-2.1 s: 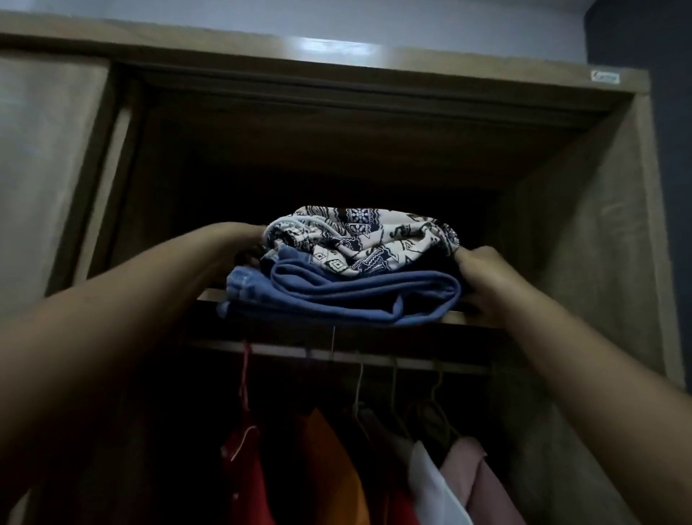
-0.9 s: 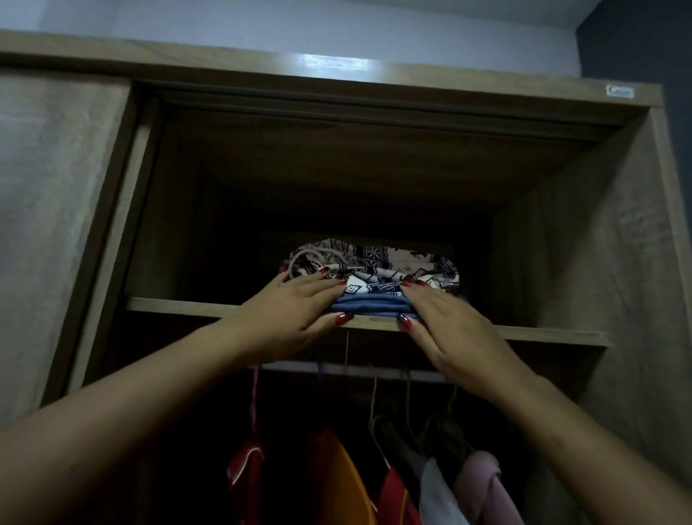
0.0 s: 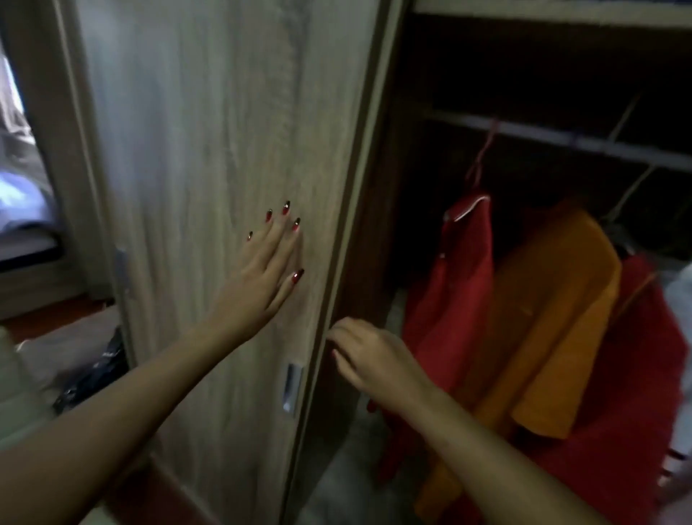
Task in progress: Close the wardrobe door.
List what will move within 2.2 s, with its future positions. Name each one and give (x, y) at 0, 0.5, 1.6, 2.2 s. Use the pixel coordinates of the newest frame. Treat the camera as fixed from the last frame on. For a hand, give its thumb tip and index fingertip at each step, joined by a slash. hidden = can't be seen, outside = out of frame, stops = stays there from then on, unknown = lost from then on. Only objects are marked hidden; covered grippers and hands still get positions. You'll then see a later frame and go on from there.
wooden sliding wardrobe door: (222, 206) (231, 246) (488, 347) (582, 397)
left hand: (296, 276)/(293, 230) (285, 327)/(282, 284) (549, 516)/(595, 488) outside
right hand: (331, 361)/(320, 342) (303, 433)/(283, 397) outside outside

